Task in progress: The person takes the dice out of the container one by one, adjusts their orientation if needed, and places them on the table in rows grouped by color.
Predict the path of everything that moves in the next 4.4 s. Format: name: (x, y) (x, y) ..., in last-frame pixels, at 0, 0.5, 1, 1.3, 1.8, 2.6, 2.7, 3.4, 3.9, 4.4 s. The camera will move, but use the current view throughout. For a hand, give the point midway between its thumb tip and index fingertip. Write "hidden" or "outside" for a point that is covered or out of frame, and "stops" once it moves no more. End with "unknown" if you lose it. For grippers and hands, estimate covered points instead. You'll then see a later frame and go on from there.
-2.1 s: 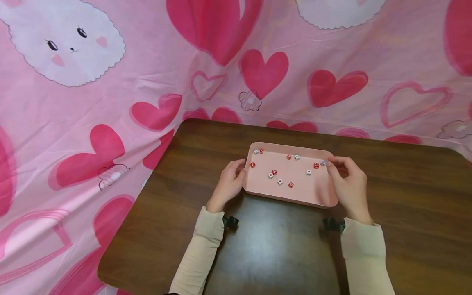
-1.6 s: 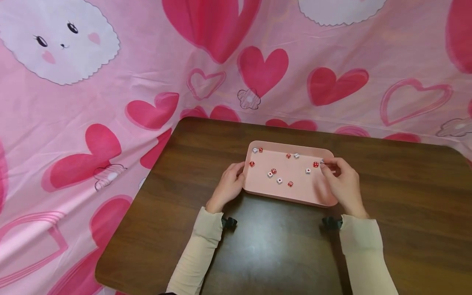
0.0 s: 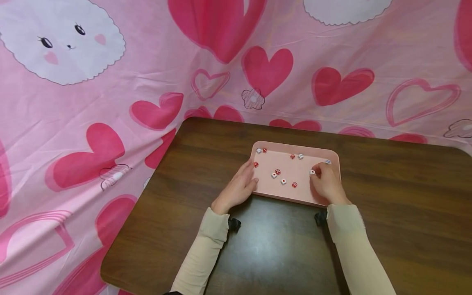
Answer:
white die: (313, 172) (313, 172) (312, 172) (313, 173) (312, 172) (311, 175) (310, 176) (303, 179) (296, 181) (290, 185)
right hand: (314, 173) (313, 174) (313, 175) (313, 175) (313, 175) (312, 178) (312, 178) (305, 182) (297, 185) (290, 189)

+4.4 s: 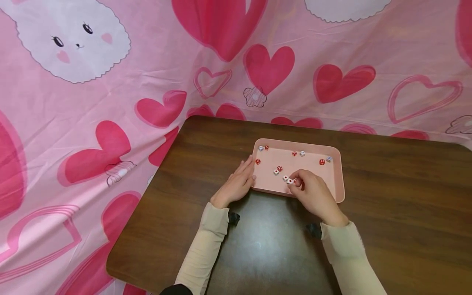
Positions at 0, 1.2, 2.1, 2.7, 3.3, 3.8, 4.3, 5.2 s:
white die: (291, 181) (269, 194) (256, 201) (254, 203) stops
right hand: (291, 185) (269, 198) (257, 204) (255, 207) stops

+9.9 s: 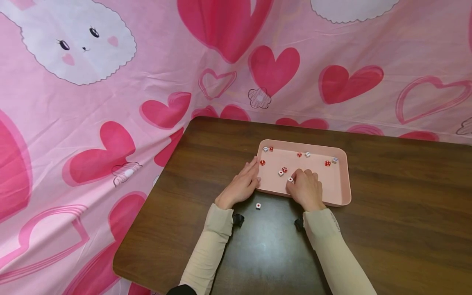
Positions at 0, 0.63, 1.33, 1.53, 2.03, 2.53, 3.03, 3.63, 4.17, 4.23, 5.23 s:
white die: (291, 179) (290, 180) (291, 179) (291, 180) (292, 179) (292, 178) (291, 178) (289, 179) (287, 182) (286, 182) (280, 192)
right hand: (294, 184) (294, 184) (293, 183) (293, 183) (294, 183) (293, 182) (293, 181) (292, 182) (288, 185) (287, 185) (281, 196)

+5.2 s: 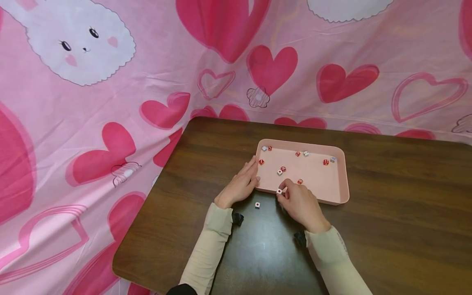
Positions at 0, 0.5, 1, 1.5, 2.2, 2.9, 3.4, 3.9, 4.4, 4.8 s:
white die: (279, 191) (278, 196) (276, 203) (275, 207) stops
right hand: (280, 194) (279, 200) (277, 206) (276, 210) (274, 212) (274, 212) (274, 212) (272, 210) (271, 208) (274, 199)

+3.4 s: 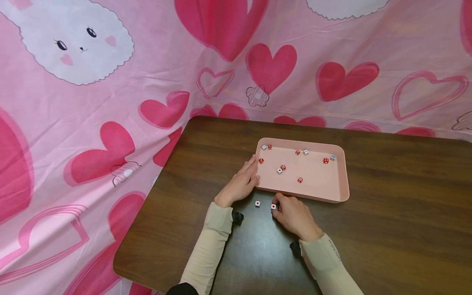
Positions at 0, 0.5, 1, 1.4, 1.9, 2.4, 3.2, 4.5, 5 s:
right hand: (275, 211) (273, 209) (272, 206) (274, 197) (283, 184) (286, 177) (281, 174) (282, 178) (280, 179)

